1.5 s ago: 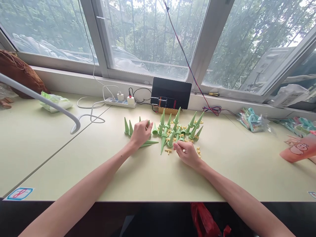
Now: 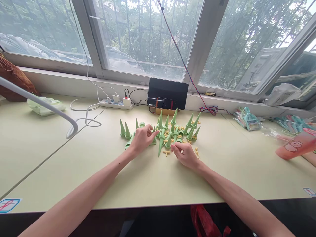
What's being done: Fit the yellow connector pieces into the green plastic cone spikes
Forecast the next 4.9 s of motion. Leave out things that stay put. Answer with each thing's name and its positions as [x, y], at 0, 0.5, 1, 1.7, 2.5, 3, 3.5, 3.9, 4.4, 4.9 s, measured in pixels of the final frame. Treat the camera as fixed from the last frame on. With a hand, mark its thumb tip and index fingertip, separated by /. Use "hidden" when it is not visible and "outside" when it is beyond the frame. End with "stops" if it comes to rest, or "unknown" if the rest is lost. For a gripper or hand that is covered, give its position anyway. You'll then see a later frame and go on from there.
bunch of yellow connectors: [197, 152] [197, 152] [197, 152] [197, 152] [188, 157] [182, 156] [174, 153] stops
yellow connector piece: hidden hidden hidden hidden hidden [194, 165] [194, 165] [188, 160] hidden hidden
left hand: [159, 131]/[153, 134] [157, 129]/[151, 133] [165, 142]/[159, 149] [165, 146]/[168, 145] [165, 146]/[165, 148] [166, 147]/[165, 149] [175, 160]/[171, 156] [175, 161]/[171, 157] [173, 158]/[162, 160] [173, 159]/[162, 161]
right hand: [172, 145]/[175, 154] [173, 144]/[176, 153] [173, 145]/[176, 150] [194, 150]/[193, 146] [192, 162]/[187, 148] [183, 163]/[183, 153] [181, 157]/[180, 150] [191, 163]/[192, 161] [184, 140]/[183, 141] [189, 143]/[189, 146]

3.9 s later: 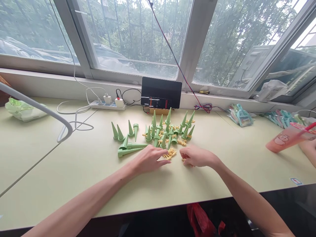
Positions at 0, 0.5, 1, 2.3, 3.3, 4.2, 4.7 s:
bunch of yellow connectors: [170, 154] [170, 153] [170, 154] [168, 154] [168, 154] [160, 152] hidden
yellow connector piece: [183, 143] [183, 143] [182, 141] [183, 146] [176, 149] hidden hidden
left hand: [170, 162]/[167, 158] [169, 159]/[157, 162] [169, 160]/[157, 163] [159, 145]/[150, 153] [157, 141]/[148, 149] [147, 132]/[143, 141] [141, 133]/[140, 133]
right hand: [187, 162]/[188, 160] [180, 140]/[178, 141] [184, 143]/[184, 146] [187, 147]/[185, 150] [178, 149]/[179, 152] [161, 151]/[163, 155] [159, 151]/[164, 158]

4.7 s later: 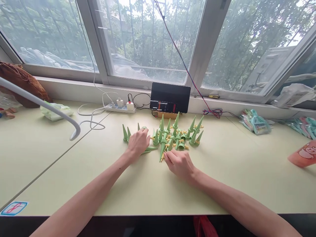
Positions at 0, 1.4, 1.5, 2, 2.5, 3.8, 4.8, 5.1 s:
green plastic cone spike: [145, 129] [148, 130] [149, 131] [149, 131] [151, 133] [158, 142] [162, 137] [157, 135]
left hand: [149, 135]/[148, 135] [145, 138]/[149, 139] [145, 138]/[149, 138] [144, 138]/[149, 137] [143, 140]/[149, 136] [166, 144]/[162, 146] [168, 143]/[164, 132] [163, 140]/[158, 131]
right hand: [167, 154]/[171, 162] [166, 155]/[171, 165] [166, 156]/[170, 165] [166, 155]/[170, 165] [166, 155]/[171, 165] [171, 150]/[174, 159] [172, 149]/[171, 153] [170, 151]/[174, 158]

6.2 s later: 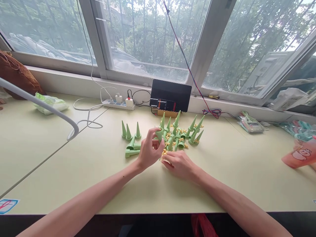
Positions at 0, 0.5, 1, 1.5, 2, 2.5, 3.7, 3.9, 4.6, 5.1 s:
green plastic cone spike: [159, 136] [161, 137] [160, 138] [160, 137] [163, 140] [165, 143] [166, 145] stops
yellow connector piece: hidden [163, 160] [162, 161] [164, 162] [170, 149] [171, 145] [171, 146] [171, 146] [174, 145] [173, 145]
left hand: [163, 141]/[161, 132] [164, 143]/[162, 133] [165, 143]/[162, 134] [164, 142]/[162, 134] [168, 145]/[165, 136] [170, 148]/[167, 139] [169, 150]/[167, 144] stops
right hand: [164, 160]/[166, 164] [164, 161]/[165, 162] [165, 161]/[166, 164] [164, 162]/[166, 163] [172, 150]/[171, 152] [174, 146]/[172, 145] [173, 146]/[171, 146] [173, 146]/[171, 146] [176, 145]/[174, 145] [176, 146]/[174, 145]

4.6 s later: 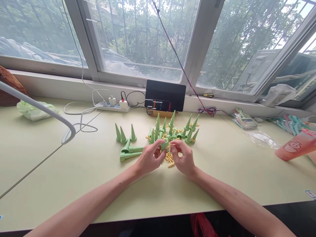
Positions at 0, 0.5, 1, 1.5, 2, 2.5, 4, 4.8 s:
left hand: [165, 151]/[166, 146] [166, 151]/[166, 146] [166, 151]/[166, 145] [165, 150]/[165, 144] [165, 149]/[164, 142] [165, 147]/[165, 139] [168, 152]/[164, 141] [168, 154]/[166, 145]
right hand: [172, 146]/[170, 146] [172, 147]/[170, 146] [172, 148]/[169, 146] [172, 149]/[169, 146] [171, 147]/[167, 141] [173, 146]/[168, 143] [167, 151]/[168, 151] [167, 152]/[165, 146]

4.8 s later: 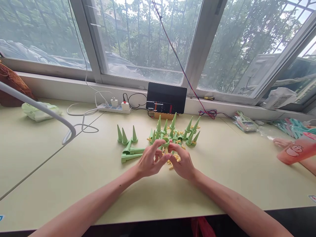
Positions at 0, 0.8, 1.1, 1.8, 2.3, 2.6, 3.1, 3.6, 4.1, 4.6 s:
green plastic cone spike: [166, 146] [172, 148] [175, 147] [174, 151] stops
left hand: [169, 156]/[167, 146] [168, 155]/[175, 143] [168, 152]/[169, 145] [169, 152]/[165, 159] [167, 152]/[163, 159] [166, 153]/[164, 159] [169, 152]/[165, 159] [172, 150]/[169, 161] [167, 151]/[165, 159] [164, 152]/[163, 160]
right hand: [168, 154]/[166, 147] [167, 156]/[170, 138] [169, 153]/[173, 140] [167, 158]/[170, 143] [166, 161]/[168, 141] [165, 162]/[168, 141] [166, 161]/[168, 142] [164, 161]/[168, 142] [167, 155]/[169, 139] [167, 156]/[168, 139]

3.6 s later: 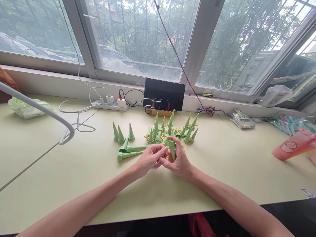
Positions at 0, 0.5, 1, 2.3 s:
left hand: [169, 148]/[167, 158] [165, 149]/[162, 157] stops
right hand: [161, 159]/[165, 139] [164, 153]/[166, 137] [164, 153]/[166, 137] [162, 156]/[166, 137]

